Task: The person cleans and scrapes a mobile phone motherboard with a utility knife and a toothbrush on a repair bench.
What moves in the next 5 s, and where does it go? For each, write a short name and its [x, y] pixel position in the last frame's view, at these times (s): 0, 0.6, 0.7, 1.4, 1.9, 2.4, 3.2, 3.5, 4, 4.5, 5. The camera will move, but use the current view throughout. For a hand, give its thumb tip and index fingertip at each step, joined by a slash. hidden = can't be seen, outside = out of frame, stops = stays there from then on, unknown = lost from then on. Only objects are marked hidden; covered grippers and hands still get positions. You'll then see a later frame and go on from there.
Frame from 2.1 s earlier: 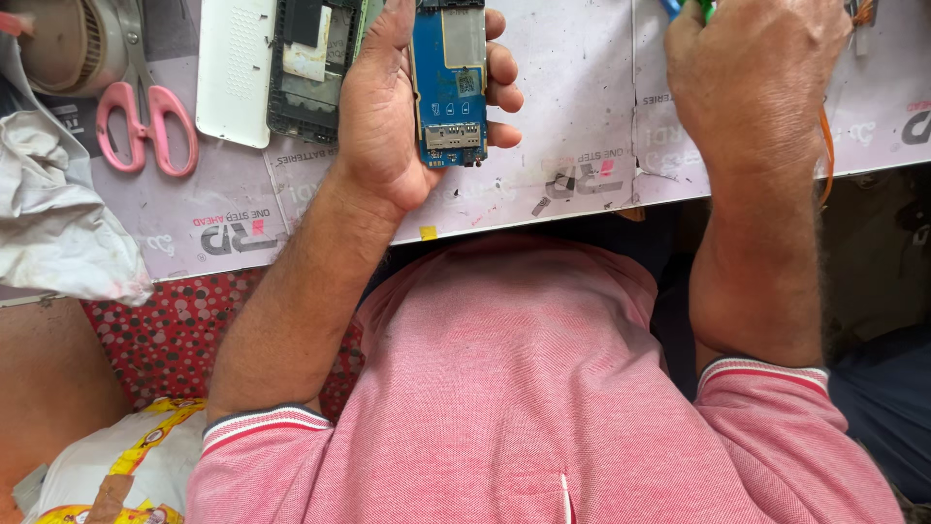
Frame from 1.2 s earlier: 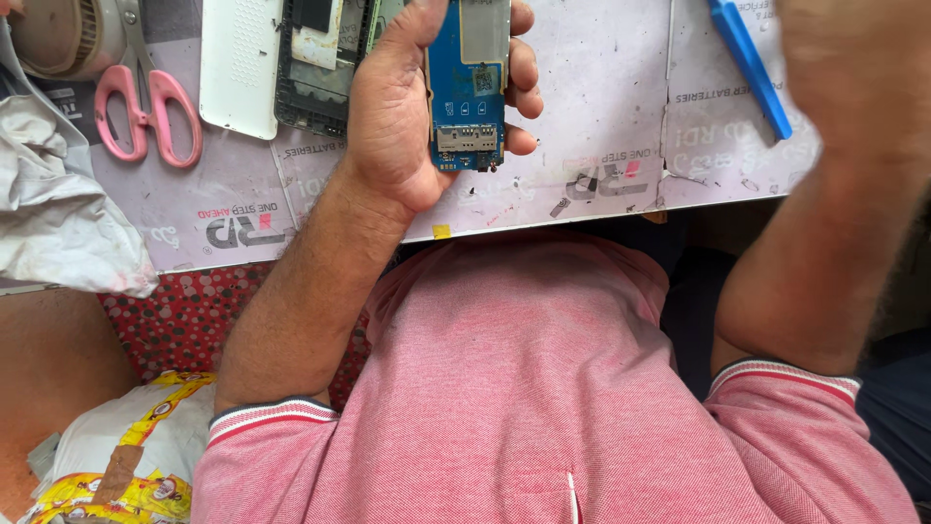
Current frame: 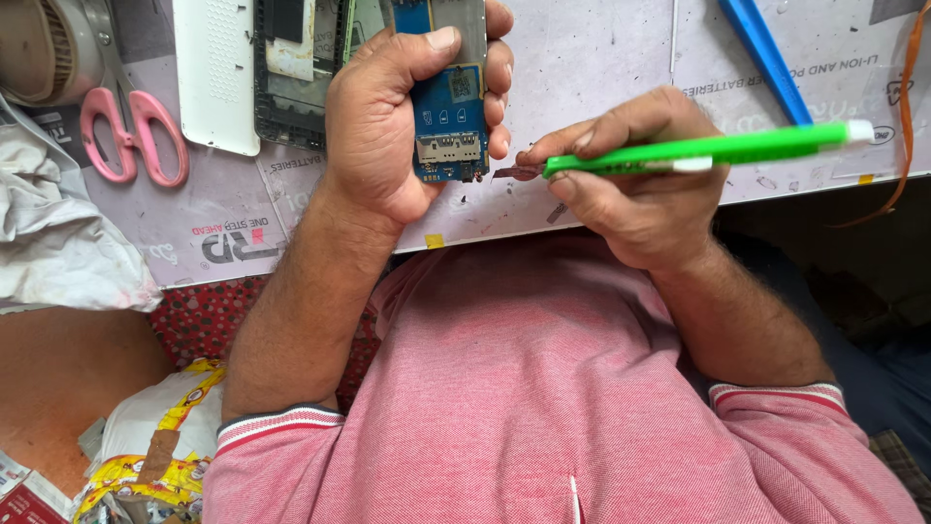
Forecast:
blue phone motherboard: [444, 79] [507, 52] [520, 51] outside outside outside [515, 22] [520, 27] [496, 50] [480, 43] [487, 31]
green utility knife: [695, 151] [757, 103] [772, 103] [805, 95] [799, 103] [773, 87] [775, 91] [784, 97] [788, 110] [698, 130] [681, 142]
left hand: [436, 34]/[495, 20] [527, 66]/[504, 47] [541, 60]/outside [615, 64]/[595, 76] [586, 242]/[579, 239] [586, 70]/[573, 100] [536, 65]/outside [536, 66]/outside [536, 46]/[534, 11] outside outside
right hand: [559, 176]/[600, 141] [663, 123]/[683, 95] [659, 113]/[693, 80] [689, 88]/[738, 52] [699, 112]/[736, 60] [675, 94]/[707, 58] [684, 89]/[710, 57] [693, 96]/[717, 64] [701, 104]/[727, 66] [602, 136]/[602, 108] [563, 143]/[579, 118]

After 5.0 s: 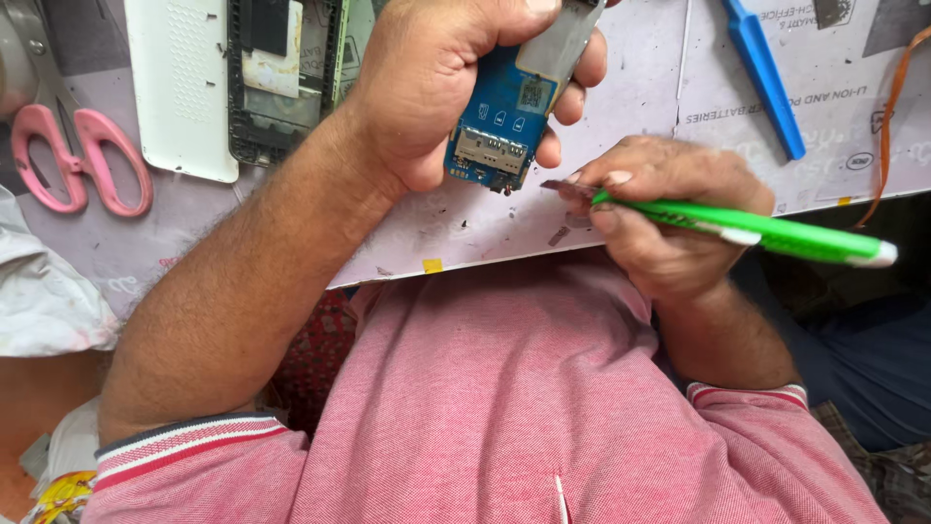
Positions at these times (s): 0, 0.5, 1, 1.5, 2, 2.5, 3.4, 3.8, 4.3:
green utility knife: [722, 223] [688, 228] [686, 238] [687, 238] [690, 235] [689, 233] [696, 234] [686, 242] [682, 246]
left hand: outside/[578, 36] outside/[587, 4] outside outside/[593, 2] outside/[591, 3] outside stops
right hand: [593, 202]/[615, 184] [564, 197]/[586, 185] [564, 196]/[584, 187] [564, 195]/[584, 185] [568, 196]/[588, 187] [563, 197]/[583, 184] [570, 195]/[594, 184] [563, 198]/[588, 186] [561, 199]/[585, 187]

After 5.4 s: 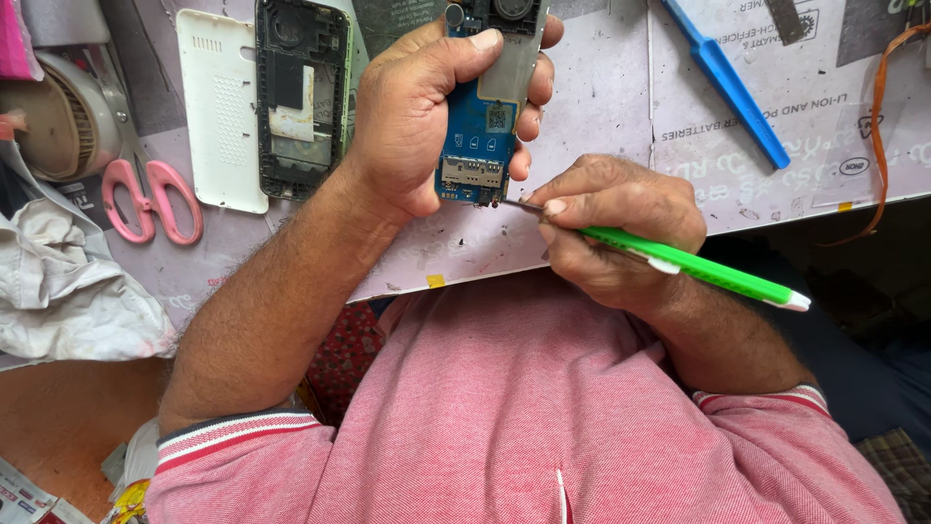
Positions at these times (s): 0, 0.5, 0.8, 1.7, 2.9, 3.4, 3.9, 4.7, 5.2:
blue phone motherboard: [487, 102] [486, 101] [486, 100] [483, 99] [472, 92] [463, 85] [490, 88] [510, 107] [511, 107]
green utility knife: [659, 253] [664, 250] [666, 245] [664, 251] [663, 237] [657, 231] [719, 221] [705, 208] [693, 151]
left hand: [476, 32]/[541, 24] [476, 29]/[541, 22] [476, 29]/[541, 22] [474, 31]/[538, 20] [461, 22]/[515, 14] [447, 4]/[497, 12] outside/[567, 22] outside/[578, 51] [494, 12]/[573, 49]
right hand: [543, 214]/[559, 206] [548, 214]/[556, 203] [547, 212]/[560, 204] [544, 217]/[560, 207] [543, 207]/[561, 197] [542, 203]/[560, 191] [613, 197]/[641, 175] [605, 197]/[643, 163] [618, 146]/[626, 118]

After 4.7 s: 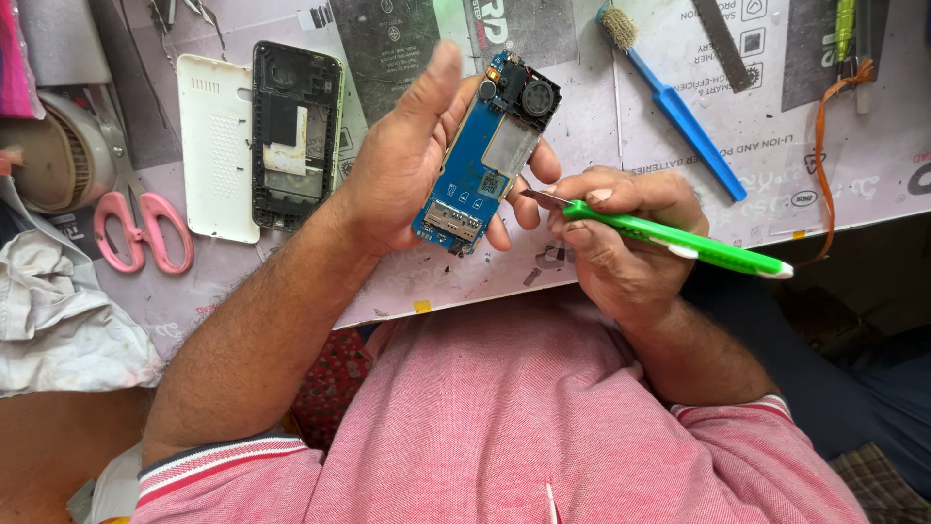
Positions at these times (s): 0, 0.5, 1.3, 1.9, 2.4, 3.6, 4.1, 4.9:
green utility knife: [659, 236] [645, 188] [626, 163] [625, 166] [622, 169] [624, 173] [633, 143] [631, 153]
left hand: [432, 43]/[542, 110] [471, 81]/[539, 108] [471, 71]/[531, 107] stops
right hand: [573, 229]/[604, 200] [582, 187]/[587, 163] [563, 168]/[569, 146] [565, 165]/[573, 142] [562, 168]/[570, 145] [560, 179]/[570, 156] [569, 147]/[580, 127] [567, 147]/[577, 124]

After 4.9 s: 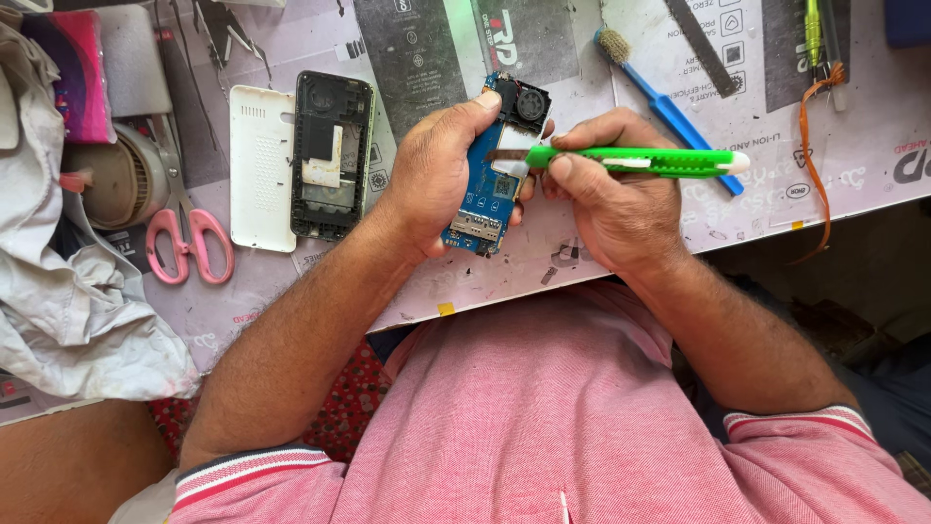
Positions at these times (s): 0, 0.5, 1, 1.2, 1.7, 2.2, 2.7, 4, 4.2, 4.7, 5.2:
green utility knife: [623, 160] [618, 172] [615, 168] [612, 173] [623, 164] [621, 168] [616, 183] [629, 187] [636, 188] [643, 184] [647, 179]
right hand: [566, 158]/[573, 137] [559, 181]/[567, 161] [555, 184]/[563, 164] [551, 183]/[558, 163] [559, 178]/[567, 158] [557, 180]/[568, 160] [556, 186]/[568, 170] [560, 190]/[572, 175] [567, 190]/[580, 180] [573, 185]/[584, 173] [582, 182]/[593, 170]

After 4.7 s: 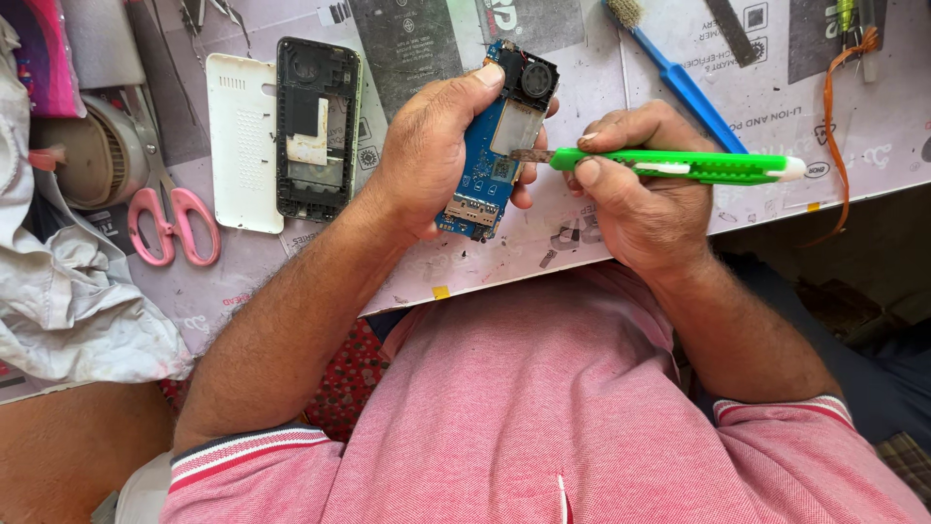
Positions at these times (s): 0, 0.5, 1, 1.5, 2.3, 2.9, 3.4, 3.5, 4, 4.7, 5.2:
blue phone motherboard: [498, 143] [497, 141] [497, 142] [496, 142] [492, 142] [496, 158] [502, 165] [505, 167] [498, 176] [490, 163] [495, 155]
green utility knife: [662, 164] [667, 158] [654, 161] [655, 155] [764, 237] [877, 279] [733, 181] [722, 178] [781, 196] [638, 174] [634, 162]
left hand: [480, 71]/[541, 101] [483, 68]/[544, 99] [481, 67]/[541, 98] [479, 66]/[543, 96] [474, 62]/[537, 98] [509, 118]/[546, 115] [554, 194]/[540, 125] [558, 196]/[543, 124] [542, 165]/[544, 137] [442, 54]/[547, 110] [474, 75]/[544, 104]
right hand: [585, 165]/[597, 152] [594, 161]/[607, 148] [584, 159]/[597, 145] [590, 155]/[602, 141] [698, 221]/[701, 211] [810, 256]/[804, 243] [668, 172]/[658, 160] [658, 170]/[651, 158] [713, 170]/[713, 155] [572, 180]/[582, 158] [567, 174]/[583, 153]

